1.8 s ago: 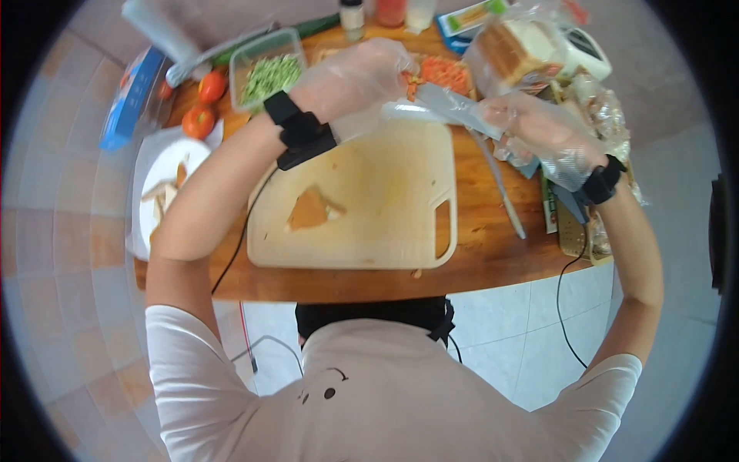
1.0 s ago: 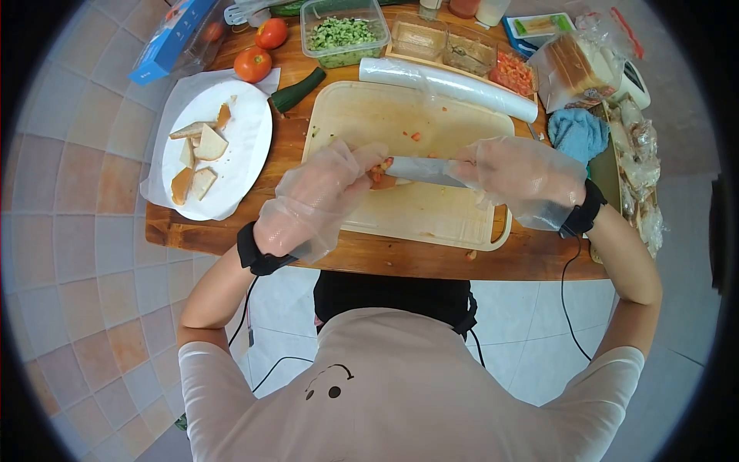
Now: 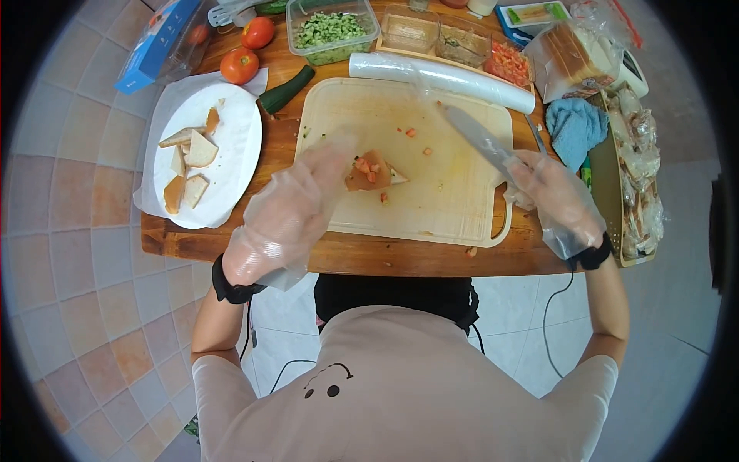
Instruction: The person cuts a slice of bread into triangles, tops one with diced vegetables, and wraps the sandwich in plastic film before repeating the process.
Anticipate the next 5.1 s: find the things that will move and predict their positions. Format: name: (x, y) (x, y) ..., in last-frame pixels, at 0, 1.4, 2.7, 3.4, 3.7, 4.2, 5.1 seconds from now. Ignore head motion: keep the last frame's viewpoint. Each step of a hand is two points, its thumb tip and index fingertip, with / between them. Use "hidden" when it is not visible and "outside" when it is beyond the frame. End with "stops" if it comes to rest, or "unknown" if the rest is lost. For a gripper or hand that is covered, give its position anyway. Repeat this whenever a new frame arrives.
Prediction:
left hand: (328, 202)/(346, 145) (342, 224)/(338, 162) (346, 213)/(342, 163) (342, 214)/(338, 164) (331, 221)/(323, 167) (338, 221)/(330, 172) (168, 200)/(154, 189)
right hand: (512, 166)/(511, 173) (428, 174)/(412, 165) (393, 172)/(389, 164) (424, 181)/(401, 162) (410, 222)/(394, 206) (408, 205)/(380, 190) (443, 180)/(410, 152)

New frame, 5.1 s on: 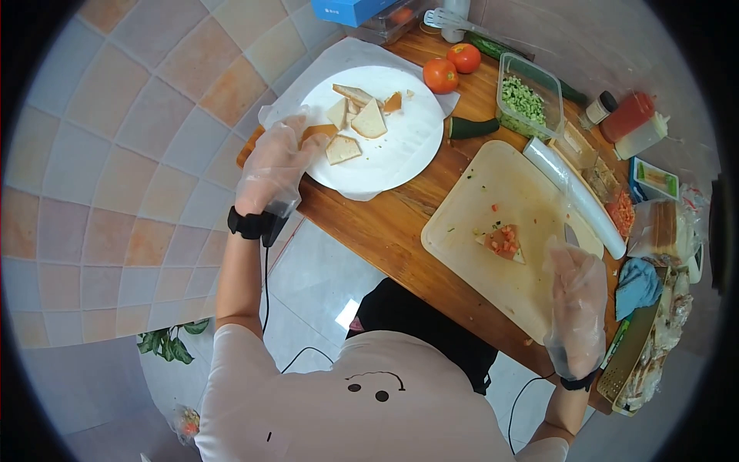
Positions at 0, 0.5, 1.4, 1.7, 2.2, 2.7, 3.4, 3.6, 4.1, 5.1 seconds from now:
triangular bread piece with brown crust: (352, 94) (351, 94) (496, 281) (524, 261) (506, 193) (485, 204) (476, 195) (460, 185) (448, 189) (456, 194)
left hand: (317, 141)/(303, 119) (347, 85)/(335, 76) (476, 330)/(505, 322) (489, 265)/(503, 240) (475, 192)/(474, 178) (461, 198)/(457, 189) (446, 192)/(444, 182) (426, 184)/(428, 174) (416, 193)/(418, 182) (424, 195)/(425, 185)
right hand: (558, 282)/(555, 250) (559, 281)/(564, 268) (508, 319)/(496, 289) (544, 284)/(517, 274) (537, 254)/(546, 230) (505, 260)/(519, 224) (527, 222)/(529, 207) (508, 207)/(502, 193) (515, 198)/(513, 195) (523, 226)/(518, 218)

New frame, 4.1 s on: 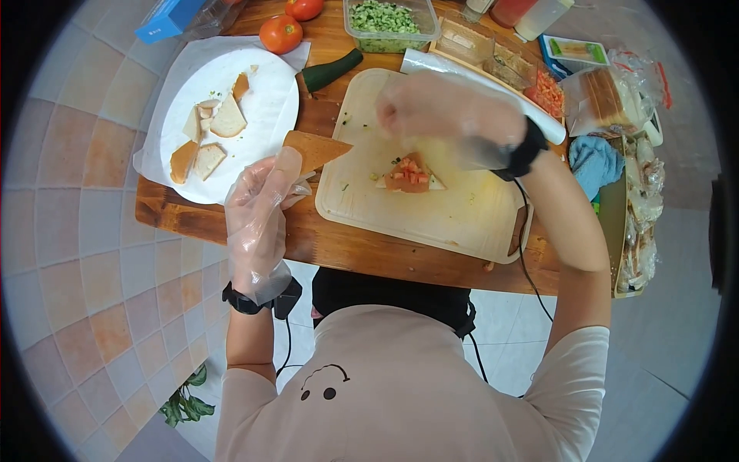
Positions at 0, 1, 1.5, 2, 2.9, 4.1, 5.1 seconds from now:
triangular bread piece with brown crust: (314, 150) (322, 152) (299, 153) (296, 153) (311, 150) (313, 161) (318, 168)
left hand: (278, 173)/(282, 158) (283, 172)/(288, 157) (263, 182)/(269, 162) (262, 175)/(268, 158) (272, 179)/(275, 158) (281, 177)/(283, 162) (284, 183)/(286, 168)
right hand: (398, 125)/(397, 121) (418, 152)/(411, 145) (359, 179)/(361, 172) (364, 183)/(372, 179) (434, 165)/(430, 163) (567, 107)/(562, 97) (562, 107)/(555, 98)

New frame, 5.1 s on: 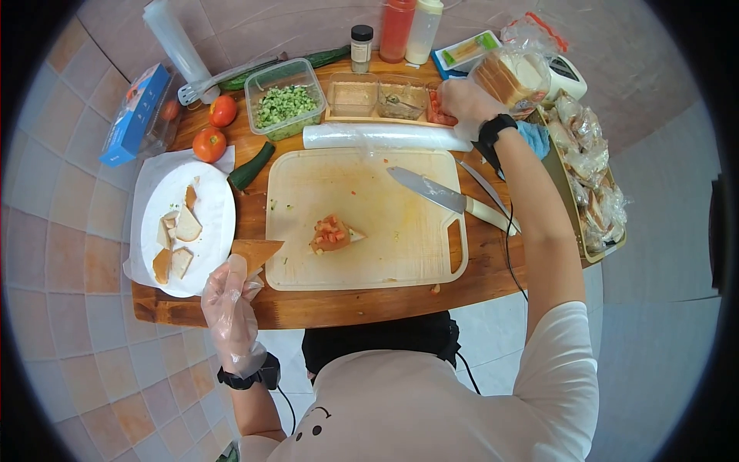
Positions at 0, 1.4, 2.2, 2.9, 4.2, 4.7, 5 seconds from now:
triangular bread piece with brown crust: (254, 252) (276, 237) (278, 240) (285, 233) (325, 228) stops
pinch of diced tomato: (441, 106) (324, 226) (330, 223) hidden hidden hidden hidden
left hand: (231, 270)/(233, 258) (251, 258)/(253, 242) (251, 259)/(254, 245) (258, 252)/(262, 238) (306, 237)/(296, 230) (316, 235)/(313, 225) (319, 232)/(317, 225)
right hand: (461, 114)/(452, 109) (340, 226)/(338, 225) (361, 211)/(368, 208) (340, 237)/(344, 232) (339, 230)/(348, 221) stops

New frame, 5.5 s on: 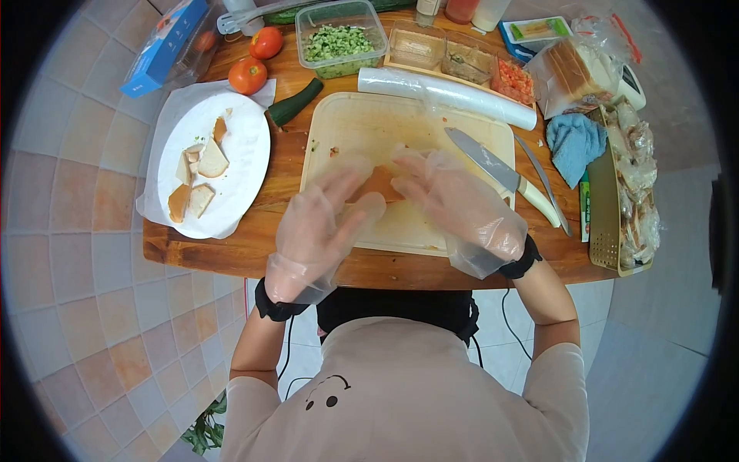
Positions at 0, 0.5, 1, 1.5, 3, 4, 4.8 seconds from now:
roll of plastic wrap: (449, 94) (449, 94) (449, 94) (437, 94) (478, 107) (471, 134) (485, 115)
sheet of clear plastic film: hidden hidden hidden hidden (474, 138) (462, 181) (464, 173)
left hand: (364, 205)/(362, 170) (361, 203)/(370, 173) (345, 145)/(356, 99) (412, 102)/(410, 73) (416, 85)/(420, 53) (470, 206)/(478, 201) (469, 230)/(482, 194)
right hand: (406, 186)/(399, 158) (398, 207)/(392, 174) (431, 114)/(446, 114) (470, 73)/(473, 74) (514, 162)/(507, 156) (480, 142)/(473, 121) (475, 122)/(477, 96)

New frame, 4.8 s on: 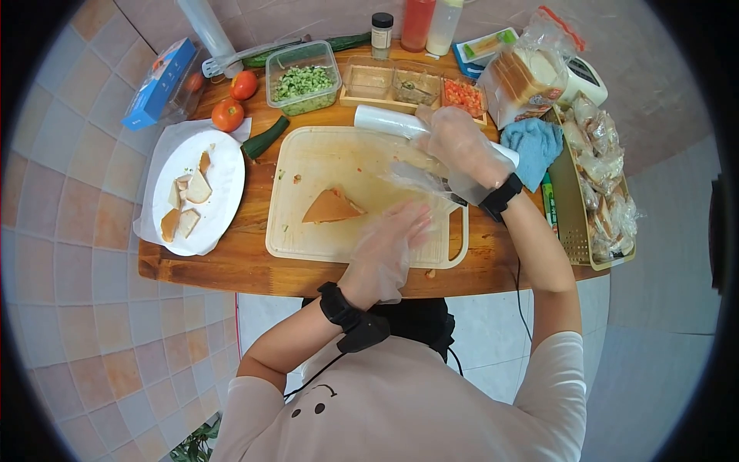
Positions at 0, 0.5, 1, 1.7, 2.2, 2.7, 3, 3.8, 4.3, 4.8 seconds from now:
roll of plastic wrap: (436, 134) (433, 133) (429, 140) (441, 154) (413, 131) (388, 149) (403, 156) (346, 166) (373, 194) (366, 230)
sheet of clear plastic film: (404, 185) (410, 167) (415, 186) (444, 120) (446, 50) (446, 72) (458, 114) (416, 89) (463, 98) (496, 94)
left hand: (415, 236)/(423, 202) (419, 166)/(425, 172) (413, 211)/(420, 216) (418, 154)/(421, 130) (433, 119)/(433, 99) (431, 154)/(424, 142) (447, 170)/(436, 155) (382, 184)/(376, 150) (394, 186)/(384, 151) (353, 237)/(387, 178)
right hand: (420, 141)/(421, 116) (410, 136)/(419, 122) (410, 136)/(415, 119) (449, 121)/(434, 115) (479, 64)/(449, 76) (553, 49)/(492, 9) (412, 89)/(411, 81) (479, 92)/(455, 93) (538, 107)/(521, 103) (544, 83)/(523, 74)

